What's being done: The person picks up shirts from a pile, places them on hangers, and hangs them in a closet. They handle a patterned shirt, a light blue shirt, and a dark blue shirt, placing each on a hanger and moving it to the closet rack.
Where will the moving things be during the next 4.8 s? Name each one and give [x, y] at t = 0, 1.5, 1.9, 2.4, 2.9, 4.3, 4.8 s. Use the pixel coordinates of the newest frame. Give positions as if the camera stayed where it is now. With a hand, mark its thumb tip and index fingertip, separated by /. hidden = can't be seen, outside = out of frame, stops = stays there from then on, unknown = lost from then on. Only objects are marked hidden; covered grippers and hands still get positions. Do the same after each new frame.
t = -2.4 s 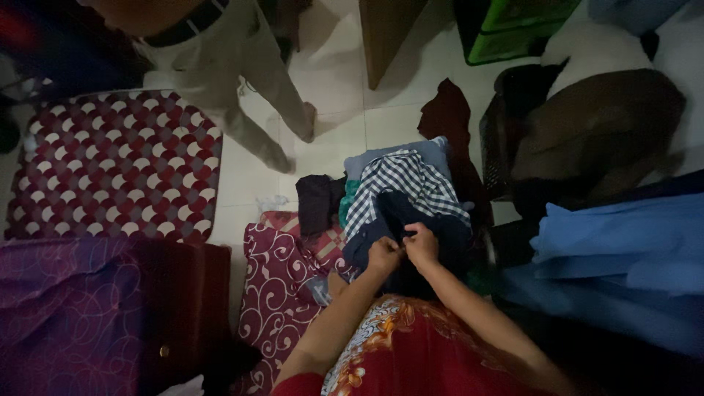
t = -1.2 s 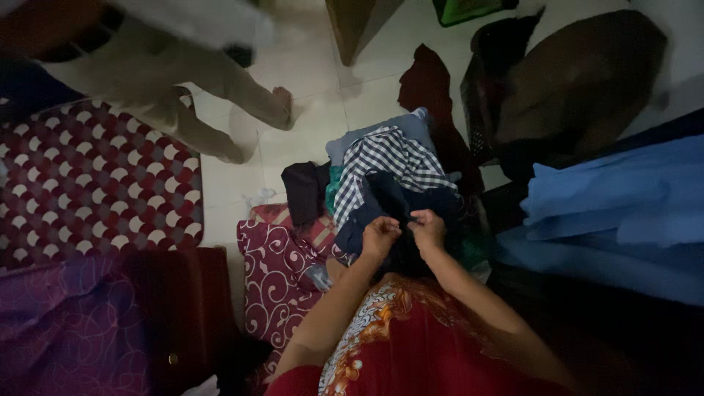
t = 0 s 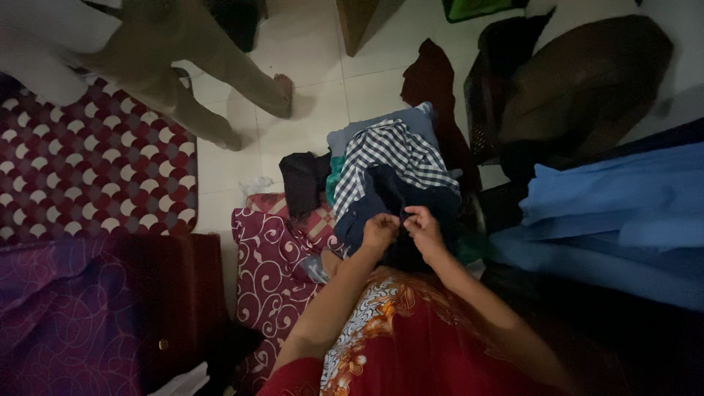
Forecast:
right hand: [404, 223]/[406, 210] [404, 226]/[413, 202] [406, 222]/[417, 200] [406, 226]/[413, 205] [402, 229]/[407, 222] stops

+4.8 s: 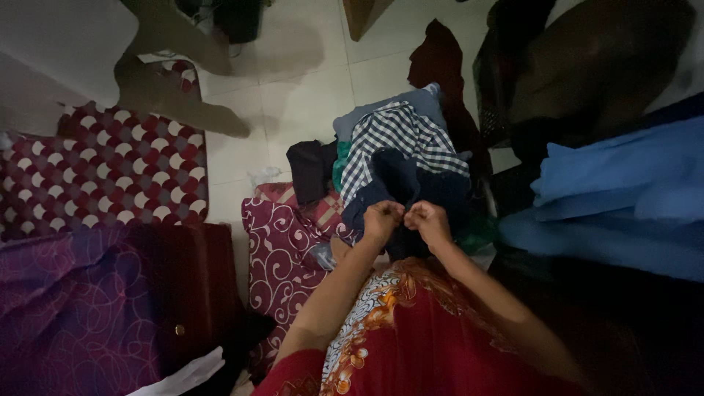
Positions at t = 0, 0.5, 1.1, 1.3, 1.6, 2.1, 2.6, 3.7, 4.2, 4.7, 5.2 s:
dark blue shirt: [405, 206] [405, 204] [404, 204] [403, 204] [402, 203] [402, 207] [403, 208] [400, 213] [400, 219] [432, 137] [464, 123]
dark plastic hanger: hidden hidden hidden hidden hidden hidden hidden hidden hidden [490, 33] [562, 2]
left hand: [399, 209]/[400, 208] [400, 208]/[401, 208] [400, 207]/[400, 207] [397, 206]/[398, 207] [396, 208]/[398, 209] [398, 207]/[395, 203] [398, 210]/[389, 207] [396, 218]/[389, 215] [394, 236]/[389, 229] [407, 192]/[402, 190] [419, 189]/[409, 186]
right hand: [407, 213]/[409, 213] [406, 212]/[408, 212] [405, 211]/[408, 209] [404, 212]/[407, 209] [403, 213]/[406, 208] [403, 215]/[407, 210] [404, 217]/[406, 213] [427, 188]/[431, 177] [428, 200]/[421, 186] [500, 101]/[509, 87] [552, 83]/[560, 65]

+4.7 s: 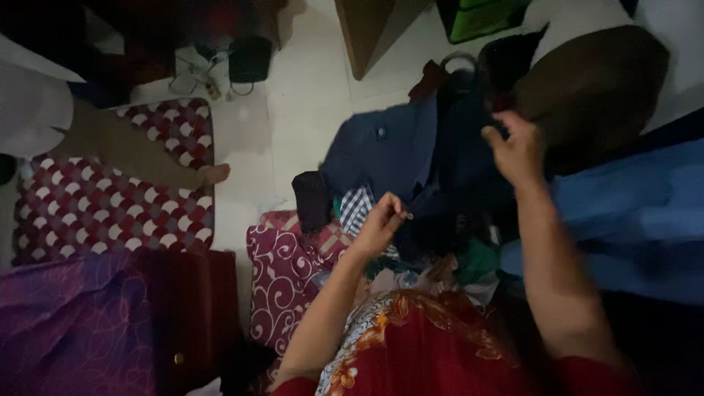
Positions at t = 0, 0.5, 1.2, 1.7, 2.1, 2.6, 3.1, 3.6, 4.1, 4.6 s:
dark blue shirt: [424, 165] [451, 152] [472, 186] [440, 199] [429, 213] [372, 204] [338, 186] [357, 194] [384, 189] [482, 161]
dark plastic hanger: [471, 75] [526, 50] [611, 73] [555, 90] [445, 149] [252, 104] [179, 109] [271, 90] [352, 84] [622, 8]
left hand: [403, 216]/[397, 214] [412, 212]/[402, 209] [336, 163]/[324, 152] [312, 154]/[307, 157] [378, 189]/[366, 171] [240, 175]/[232, 171] [184, 175]/[181, 175] [235, 166]/[225, 170] [306, 154]/[291, 148] [343, 169]/[331, 146]
right hand: [484, 133]/[491, 120] [524, 117]/[530, 101] [585, 146]/[588, 139] [559, 154]/[563, 140] [488, 181]/[495, 161] [545, 149]/[533, 132] [500, 161]/[481, 154] [582, 166]/[593, 153] [552, 161]/[613, 121] [615, 76]/[627, 66]

